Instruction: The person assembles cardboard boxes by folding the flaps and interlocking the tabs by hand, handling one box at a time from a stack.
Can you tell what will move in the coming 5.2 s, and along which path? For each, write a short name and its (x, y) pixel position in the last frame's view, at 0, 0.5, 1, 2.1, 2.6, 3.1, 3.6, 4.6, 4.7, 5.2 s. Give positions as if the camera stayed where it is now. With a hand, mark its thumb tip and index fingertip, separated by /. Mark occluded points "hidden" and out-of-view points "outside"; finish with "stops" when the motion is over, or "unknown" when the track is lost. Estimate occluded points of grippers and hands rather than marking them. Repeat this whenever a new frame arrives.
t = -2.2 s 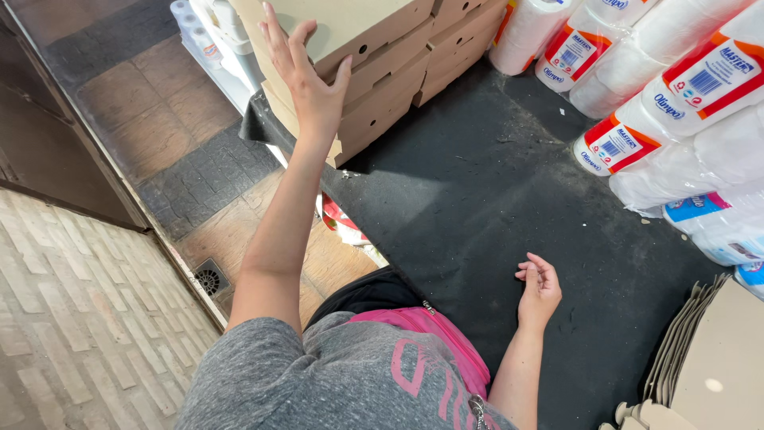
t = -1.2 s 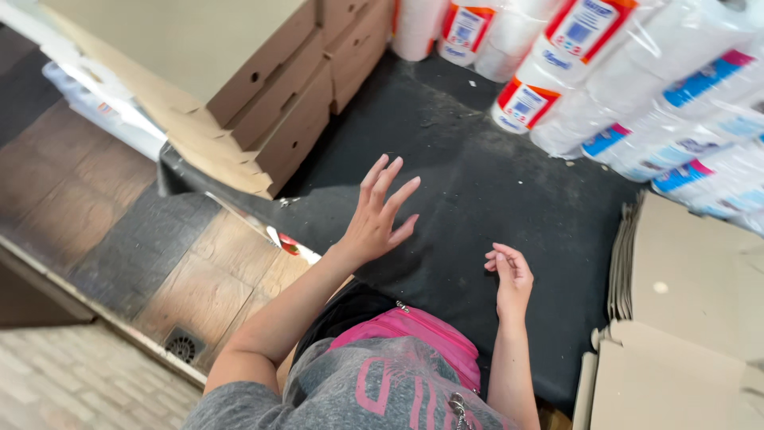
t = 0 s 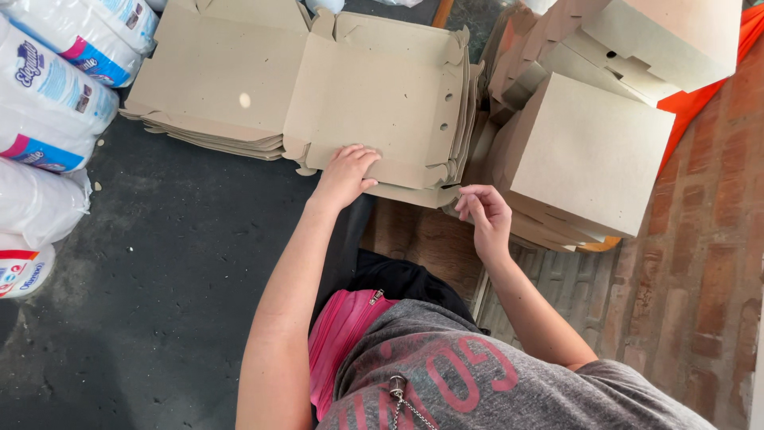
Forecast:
brown cardboard pizza box: (304, 90) (309, 89) (307, 79) (313, 74) (302, 86) (303, 83) (305, 77) (327, 47) (334, 68) (275, 151)
left hand: (375, 183)/(378, 159) (370, 169)/(378, 166) (355, 147)/(365, 141) (386, 207)/(375, 170) (384, 213)/(375, 178) (385, 210)/(375, 176) (388, 209)/(376, 168) (286, 184)/(245, 170) (201, 189)/(198, 169) (189, 172)/(176, 154)
right hand: (469, 193)/(461, 190) (470, 187)/(462, 183) (475, 118)/(467, 111) (451, 73)/(452, 54) (438, 66)/(459, 62) (437, 111)/(445, 106) (443, 64)/(453, 70) (502, 52)/outside (509, 67)/(508, 13) (507, 126)/(505, 80)

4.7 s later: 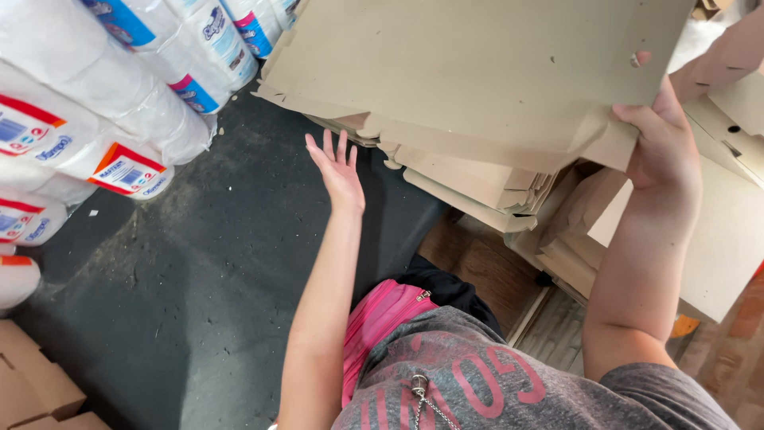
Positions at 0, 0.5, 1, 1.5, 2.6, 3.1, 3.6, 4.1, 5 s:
brown cardboard pizza box: (472, 66) (429, 107) (269, 135) (219, 199) (217, 189) (221, 193) (218, 195) (216, 197) (213, 201)
left hand: (307, 151)/(306, 136) (302, 135)/(295, 119) (147, 196)/(131, 183) (138, 227)/(77, 237) (278, 286)/(267, 292) (273, 288)/(266, 296) (274, 287)/(266, 295) (277, 289)/(268, 297) (246, 358)/(238, 339)
right hand: (619, 109)/(631, 60) (597, 167)/(609, 123) (433, 175)/(433, 174) (352, 260)/(347, 259) (352, 212)/(348, 195) (358, 199)/(358, 196) (346, 206)/(343, 206) (333, 222)/(333, 223) (279, 290)/(280, 286)

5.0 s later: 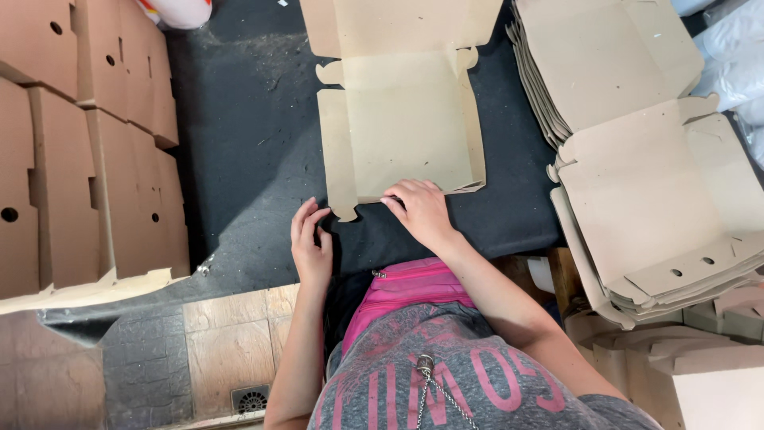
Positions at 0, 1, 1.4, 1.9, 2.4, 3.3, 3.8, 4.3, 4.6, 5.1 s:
brown cardboard pizza box: (400, 84) (404, 82) (405, 82) (405, 82) (407, 78) (412, 105) (413, 122) (410, 122) (410, 121) (403, 121)
left hand: (317, 229)/(326, 210) (368, 201)/(370, 203) (372, 200)/(373, 199) (365, 198)/(369, 198) (370, 199)/(369, 196) (288, 177)/(284, 175) (363, 208)/(353, 202) (362, 199)/(346, 200) (361, 198)/(347, 198) (356, 196)/(347, 197)
right hand: (383, 201)/(385, 197) (388, 197)/(389, 197) (385, 193)/(391, 197) (382, 194)/(393, 203) (401, 197)/(400, 190) (494, 141)/(508, 116) (502, 183)/(505, 176) (408, 202)/(413, 188) (408, 178)/(407, 187) (383, 177)/(391, 174)

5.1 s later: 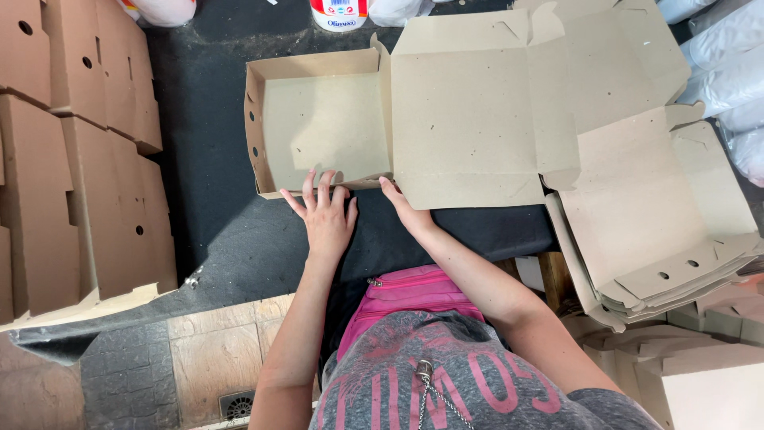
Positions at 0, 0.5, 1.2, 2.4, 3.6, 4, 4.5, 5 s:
brown cardboard pizza box: (400, 122) (401, 115) (332, 130) (339, 123) (340, 129) (361, 135) (401, 129) (409, 129)
left hand: (352, 198)/(344, 200) (352, 199)/(344, 201) (282, 214)/(279, 215) (391, 181)/(390, 178) (400, 198)/(399, 199) (406, 182)/(413, 183) (392, 41)/(399, 20) (406, 33)/outside
right hand: (379, 179)/(387, 175) (373, 173)/(380, 182) (445, 192)/(470, 157) (506, 175)/(507, 175) (477, 174)/(498, 169) (495, 170)/(526, 146) (531, 181)/(575, 134) (547, 182)/(595, 136)

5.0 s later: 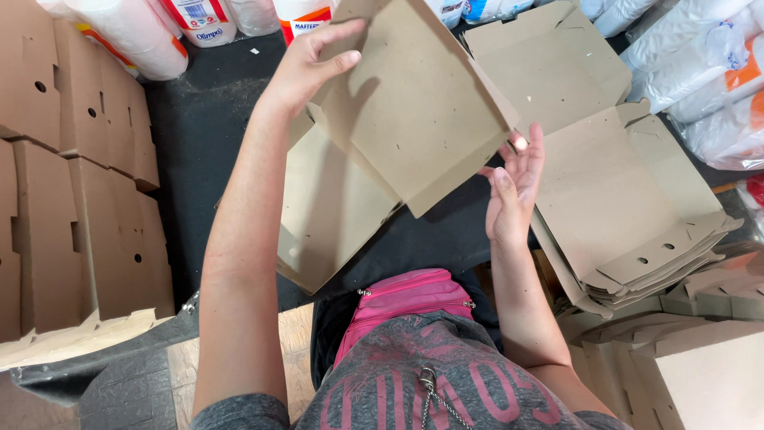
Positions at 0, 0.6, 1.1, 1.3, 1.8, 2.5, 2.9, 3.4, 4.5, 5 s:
brown cardboard pizza box: (372, 137) (312, 98) (300, 125) (308, 129) (312, 136) (311, 133) (310, 134) (314, 129) (394, 124) (392, 123)
left hand: (359, 57)/(362, 23) (145, 99)/(195, 33) (175, 243)/(201, 170) (217, 230)/(230, 192) (345, 232)/(340, 181) (332, 189)/(326, 190) (333, 192)/(328, 192) (343, 191)/(340, 187) (276, 220)/(255, 197) (261, 228)/(263, 227)
right hand: (499, 171)/(536, 128) (402, 232)/(396, 229) (419, 197)/(413, 192) (423, 169)/(421, 167) (418, 168)/(422, 166) (412, 171)/(413, 169) (375, 180)/(377, 180) (366, 183)/(369, 180) (387, 190)/(387, 189) (393, 186)/(390, 185)

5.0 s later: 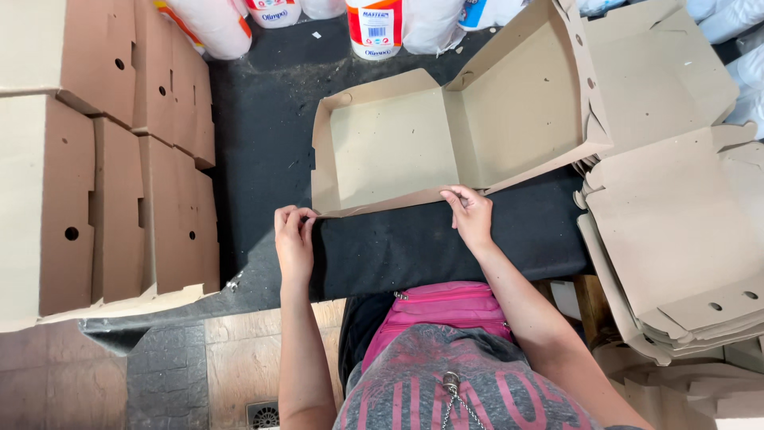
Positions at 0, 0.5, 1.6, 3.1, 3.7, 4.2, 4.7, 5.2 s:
brown cardboard pizza box: (454, 125) (453, 130) (457, 129) (500, 143) (439, 149) (442, 154) (440, 155) (409, 146)
left hand: (308, 219)/(311, 218) (319, 220)/(315, 214) (347, 212)/(345, 212) (436, 120)/(404, 40) (379, 203)/(355, 159) (365, 189)/(358, 167) (390, 209)/(375, 189) (360, 221)/(341, 203)
right hand: (445, 191)/(442, 189) (443, 193)/(441, 190) (443, 193)/(440, 189) (563, 203)/(580, 187) (524, 198)/(506, 187) (495, 199)/(506, 182) (501, 203)/(506, 192) (492, 185)/(492, 169)

